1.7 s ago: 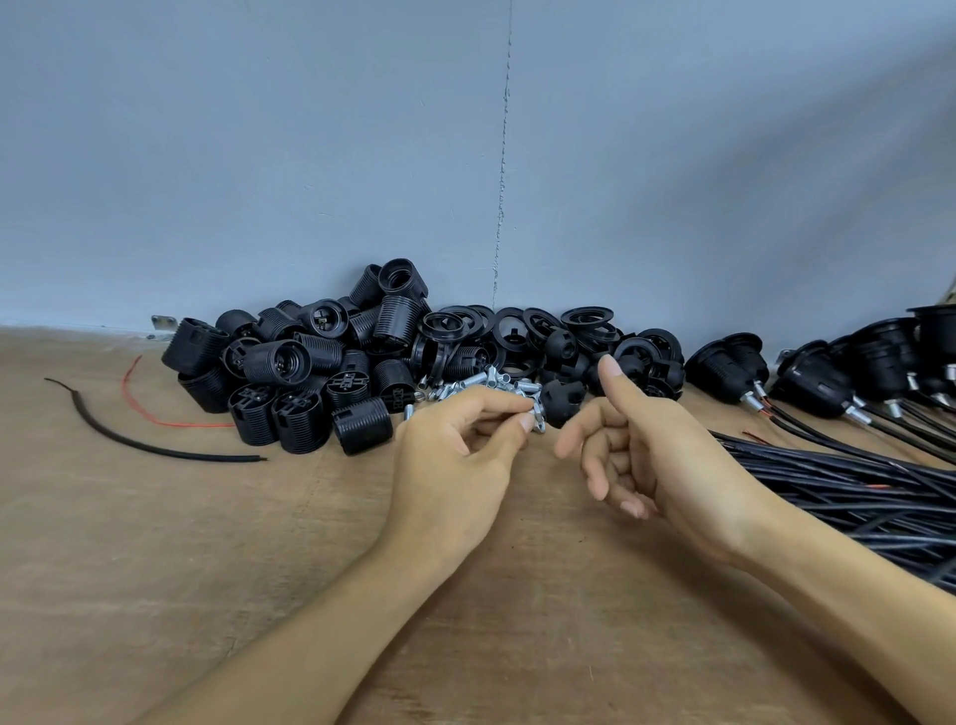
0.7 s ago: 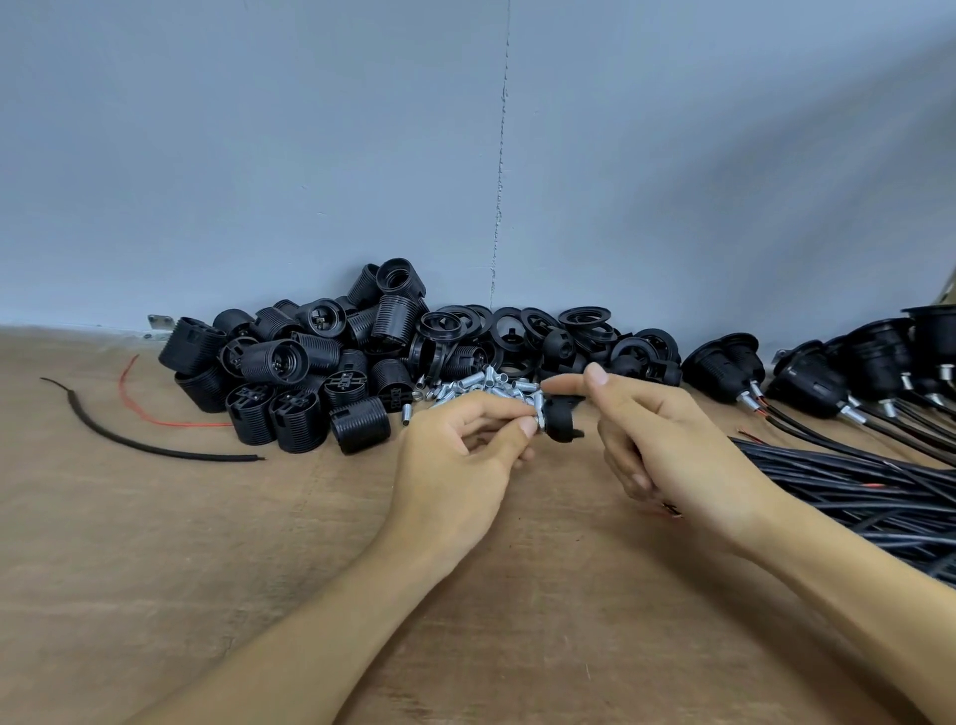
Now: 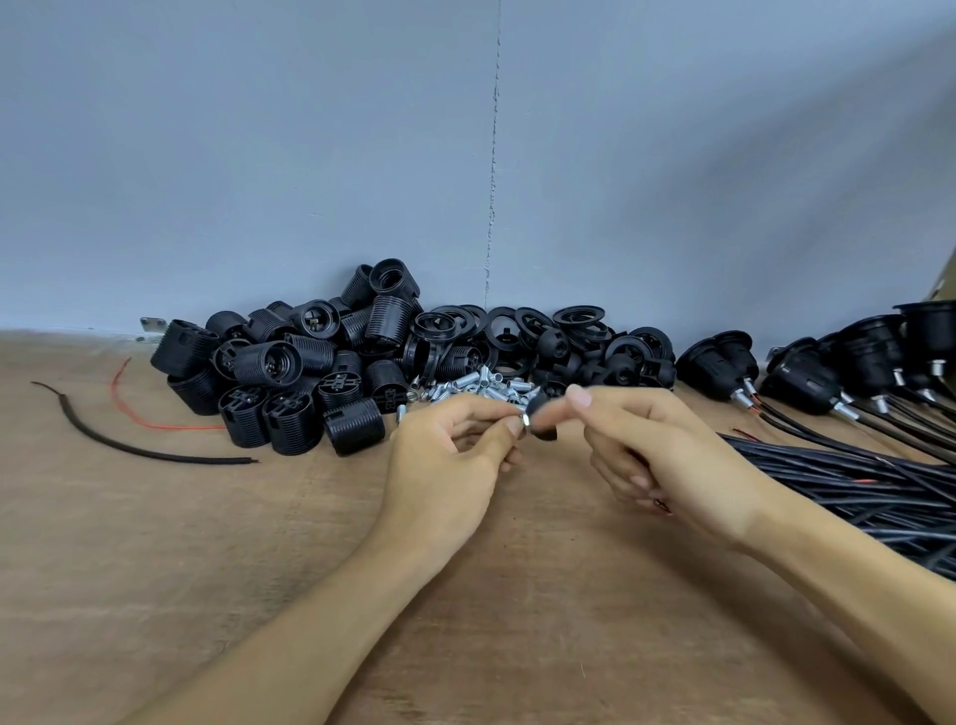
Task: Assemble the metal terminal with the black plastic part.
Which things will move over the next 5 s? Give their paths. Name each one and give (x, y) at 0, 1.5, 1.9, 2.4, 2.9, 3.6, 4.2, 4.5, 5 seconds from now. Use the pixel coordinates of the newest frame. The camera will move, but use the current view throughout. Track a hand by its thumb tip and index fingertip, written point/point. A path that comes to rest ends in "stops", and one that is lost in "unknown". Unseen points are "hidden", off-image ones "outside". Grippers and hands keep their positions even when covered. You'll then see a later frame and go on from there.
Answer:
silver threaded metal terminal: (523, 422) (571, 445) (548, 438) (533, 436) (527, 421) (504, 419) (503, 421) (520, 425) (519, 413)
black plastic dome cap: (541, 417) (590, 443) (570, 425) (558, 434) (545, 423) (530, 423) (532, 423) (543, 427) (536, 416)
black cable with red and black leads: hidden hidden hidden (649, 455) (606, 403) (559, 432) (558, 431) (563, 432) (576, 431)
left hand: (515, 422)/(528, 415) (558, 439)/(567, 451) (553, 448)/(558, 423) (540, 441)/(542, 427) (524, 429)/(527, 417) (499, 430)/(521, 405) (502, 430)/(520, 408) (513, 433)/(528, 416) (518, 424)/(523, 407)
right hand: (575, 388)/(538, 413) (577, 381)/(560, 397) (615, 351)/(596, 383) (658, 458)/(661, 459) (606, 407)/(603, 405) (564, 435)/(567, 430) (562, 434)/(573, 423) (564, 436)/(581, 421) (592, 422)/(603, 425)

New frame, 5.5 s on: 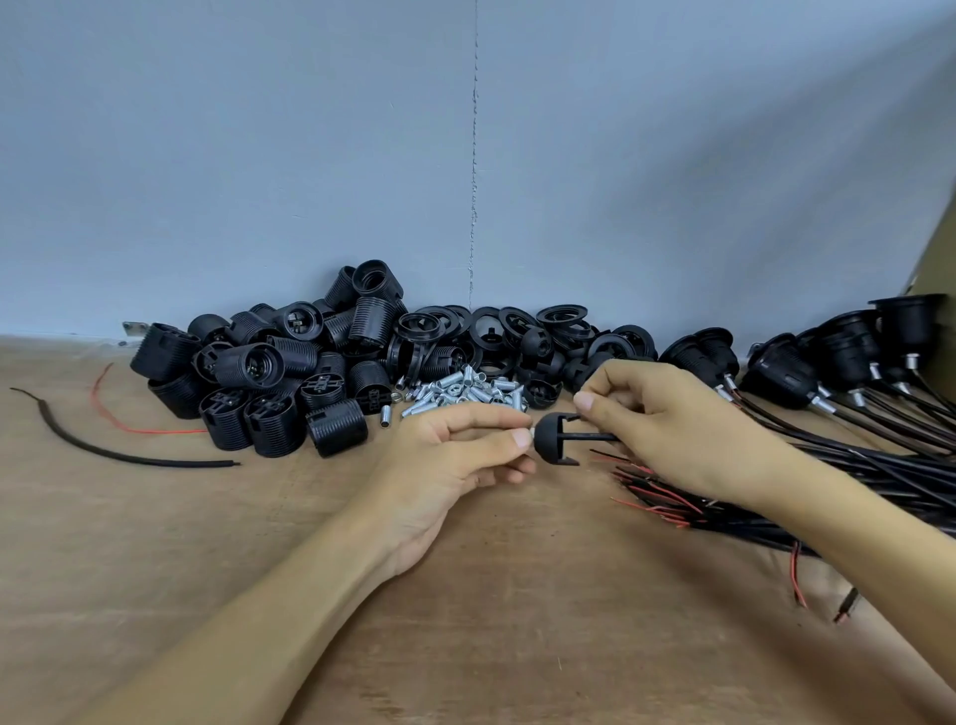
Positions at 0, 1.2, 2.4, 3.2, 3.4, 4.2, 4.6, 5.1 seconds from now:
silver threaded metal terminal: (530, 438) (483, 390) (531, 421) (520, 428) (517, 430) (539, 449) hidden hidden
black plastic dome cap: (550, 438) (501, 391) (549, 438) (507, 443) (496, 444) (514, 449) (536, 453) (544, 449)
black cable with red and black leads: (595, 437) (535, 399) (404, 387) (699, 312) (554, 416) (585, 438) (685, 433) (702, 436)
left hand: (529, 442)/(535, 425) (483, 393)/(487, 387) (525, 411)/(538, 419) (548, 422)/(555, 436) (541, 422)/(534, 405) (535, 466)/(525, 428) (535, 476)/(546, 433) (423, 451)/(429, 384)
right hand: (575, 393)/(586, 421) (598, 403)/(578, 431) (570, 361)/(536, 379) (580, 396)/(572, 391) (579, 406)/(583, 405) (572, 450)/(563, 429) (538, 459)/(515, 415) (544, 459)/(516, 411)

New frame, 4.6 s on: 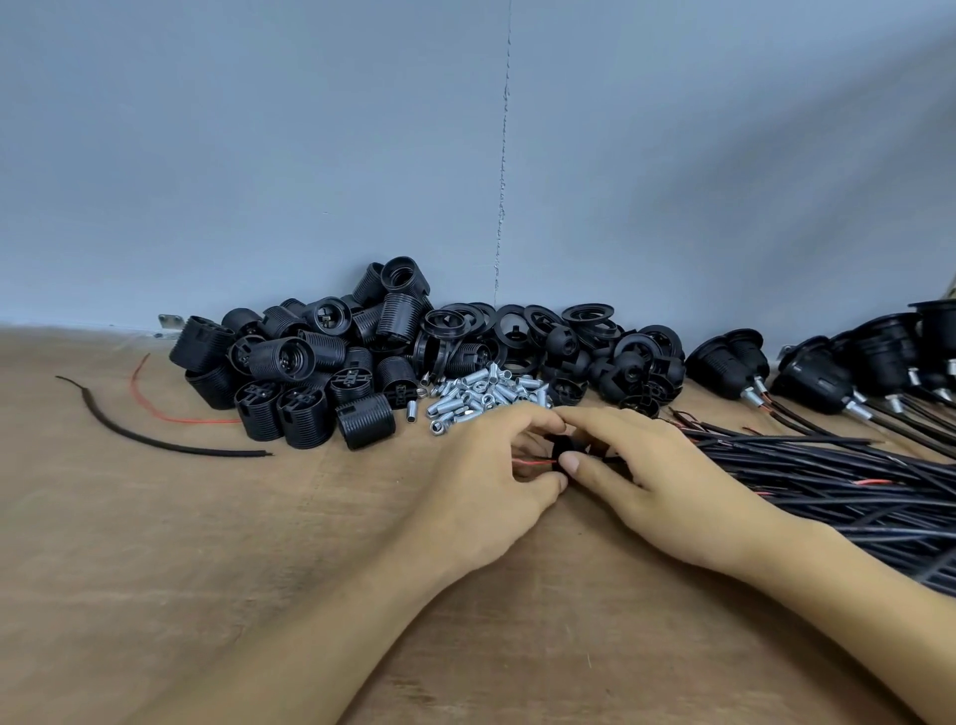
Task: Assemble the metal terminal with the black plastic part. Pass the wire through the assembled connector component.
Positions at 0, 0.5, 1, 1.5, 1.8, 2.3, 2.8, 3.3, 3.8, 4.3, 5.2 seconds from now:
black plastic dome cap: (563, 451) (571, 447) (575, 449) (590, 453) (604, 446) (630, 443) (642, 437) (636, 444) (635, 448) (627, 456) (630, 462)
black cable with red and black leads: (717, 435) (735, 438) (742, 441) (737, 437) (748, 433) (748, 426) (760, 427) (746, 430) (741, 432) (731, 434) (739, 431)
black threaded lamp socket body: (366, 422) (356, 425) (424, 431) (491, 436) (519, 442) (525, 415) (541, 440) (526, 446) (527, 455) stops
left hand: (562, 475)/(574, 431) (449, 446)/(456, 381) (458, 458)/(474, 387) (488, 459)/(506, 400) (529, 468)/(526, 418) (553, 425)/(523, 390) (557, 479)/(565, 408) (533, 492)/(543, 423) (531, 501)/(531, 436) (529, 506)/(560, 438) (536, 485)/(564, 429)
right hand: (566, 457)/(542, 413) (572, 458)/(543, 409) (580, 450)/(545, 411) (568, 460)/(561, 447) (571, 448)/(580, 454) (584, 424)/(583, 436) (588, 421)/(606, 444) (575, 442)/(588, 461) (568, 447)/(580, 461) (560, 462)/(573, 477) (566, 453)/(603, 482)

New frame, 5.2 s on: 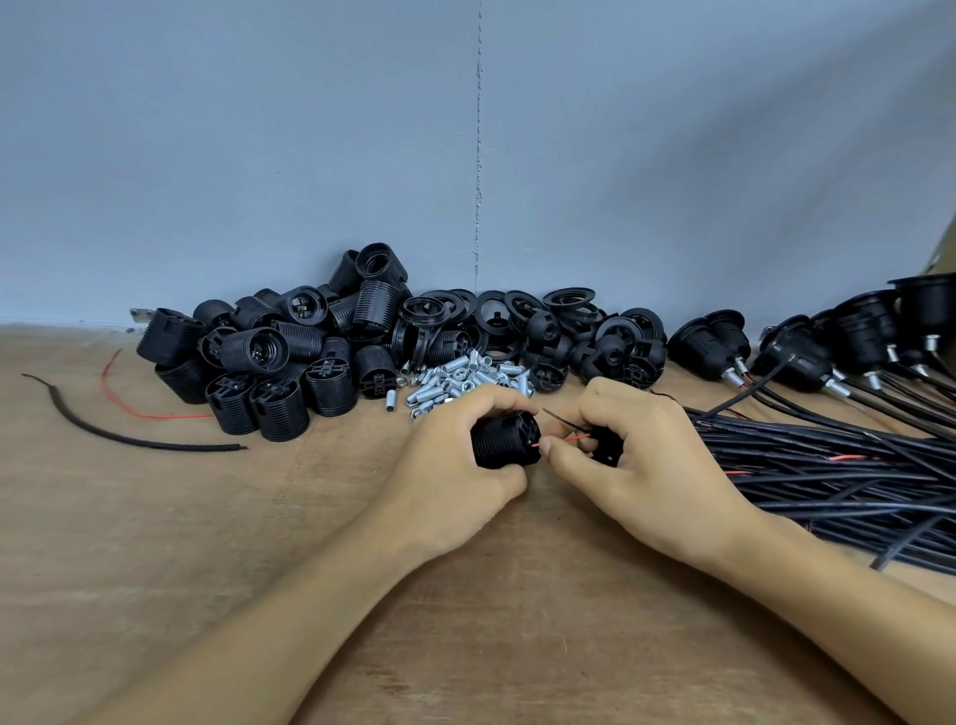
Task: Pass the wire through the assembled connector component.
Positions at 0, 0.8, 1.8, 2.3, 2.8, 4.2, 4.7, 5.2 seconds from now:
black plastic dome cap: (606, 444) (613, 440) (606, 448) (609, 445) (608, 448) (608, 478) (618, 450) (618, 451)
left hand: (516, 470)/(542, 413) (542, 475)/(544, 413) (548, 481)/(549, 421) (547, 474)/(550, 417) (548, 478)/(555, 424) (546, 452)/(537, 406) (543, 451)/(538, 408) (531, 454)/(546, 408)
right hand: (544, 438)/(578, 465) (556, 440)/(567, 456) (550, 442)/(561, 465) (555, 435)/(572, 467) (553, 437)/(577, 470) (560, 418)/(550, 414) (563, 425)/(548, 423) (565, 430)/(552, 429)

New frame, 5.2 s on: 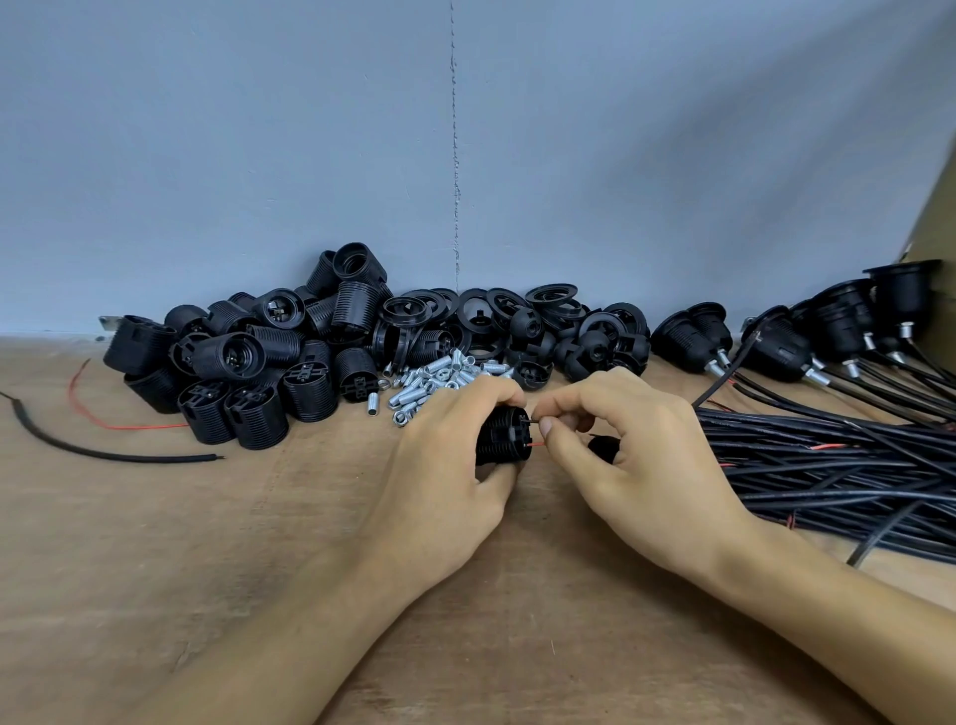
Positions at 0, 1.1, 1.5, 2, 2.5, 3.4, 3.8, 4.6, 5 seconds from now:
black plastic dome cap: (602, 448) (601, 447) (600, 442) (599, 441) (600, 443) (597, 438) (597, 436) (554, 431) (546, 438)
black threaded lamp socket body: (503, 435) (506, 456) (505, 456) (506, 454) (511, 456) (514, 457) (510, 453) (498, 425) (514, 434)
left hand: (515, 454)/(529, 407) (541, 483)/(544, 434) (540, 482)/(542, 433) (543, 486)/(531, 439) (551, 492)/(535, 446) (557, 492)/(536, 449) (552, 485)/(532, 442) (518, 453)/(529, 391) (563, 451)/(542, 407)
right hand: (549, 429)/(535, 428) (546, 437)/(544, 455) (540, 432)/(545, 455) (547, 423)/(552, 451) (547, 423)/(552, 448) (541, 422)/(553, 451) (539, 421)/(550, 453) (535, 462)/(525, 407) (539, 458)/(501, 399)

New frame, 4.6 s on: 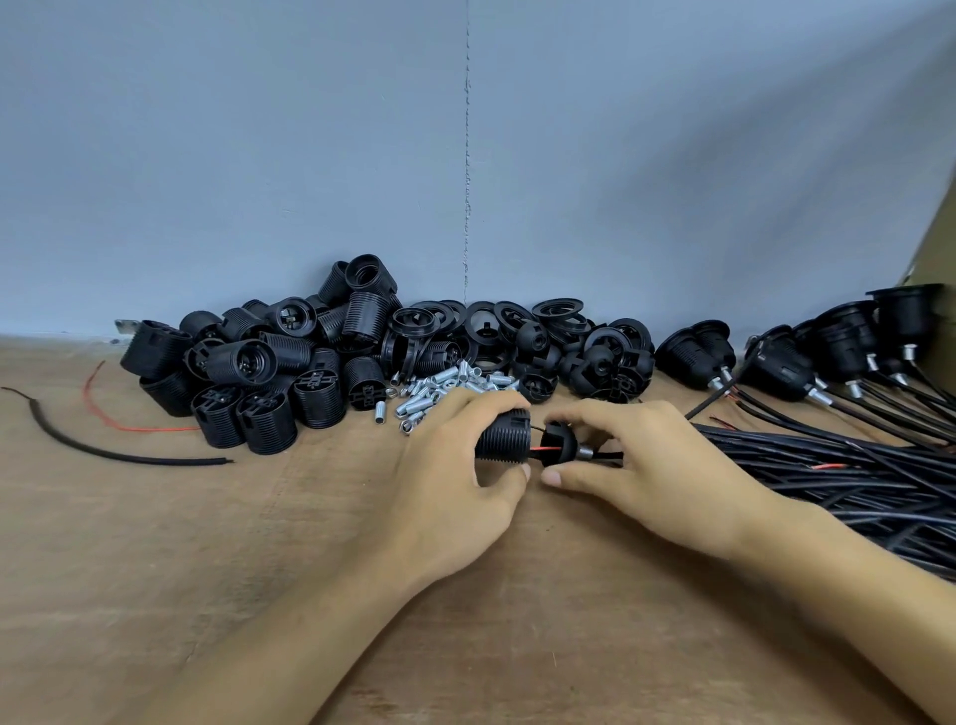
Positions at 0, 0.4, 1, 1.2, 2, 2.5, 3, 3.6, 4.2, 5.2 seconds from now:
silver threaded metal terminal: (584, 451) (581, 463) (575, 480) (574, 486) (574, 473) (574, 465) (578, 450) (580, 442) (580, 443) (586, 428)
black plastic dome cap: (559, 444) (551, 451) (553, 458) (550, 459) (540, 458) (551, 453) (556, 451) (557, 444) (557, 445) (561, 419)
black cable with red and black leads: (699, 410) (693, 415) (683, 430) (687, 429) (688, 432) (705, 422) (695, 412) (631, 436) (636, 435) (710, 415)
black threaded lamp socket body: (503, 437) (520, 446) (523, 456) (523, 456) (511, 452) (515, 446) (517, 454) (518, 446) (522, 448) (520, 413)
black plastic shade ring: (557, 308) (557, 308) (557, 308) (557, 308) (557, 308) (557, 308) (557, 308) (555, 309) (517, 294) (490, 400)
left hand: (523, 465)/(534, 404) (567, 464)/(546, 420) (563, 460)/(536, 442) (570, 460)/(540, 444) (575, 459)/(533, 446) (569, 447)/(539, 427) (543, 470)/(529, 426) (538, 452)/(521, 426) (510, 405)/(485, 365) (483, 395)/(491, 421)
right hand: (539, 475)/(530, 420) (543, 471)/(507, 411) (539, 491)/(515, 431) (543, 492)/(523, 410) (540, 499)/(512, 414) (549, 482)/(516, 408) (549, 475)/(527, 428) (563, 321)/(562, 291) (526, 297)/(521, 301) (539, 436)/(541, 392)

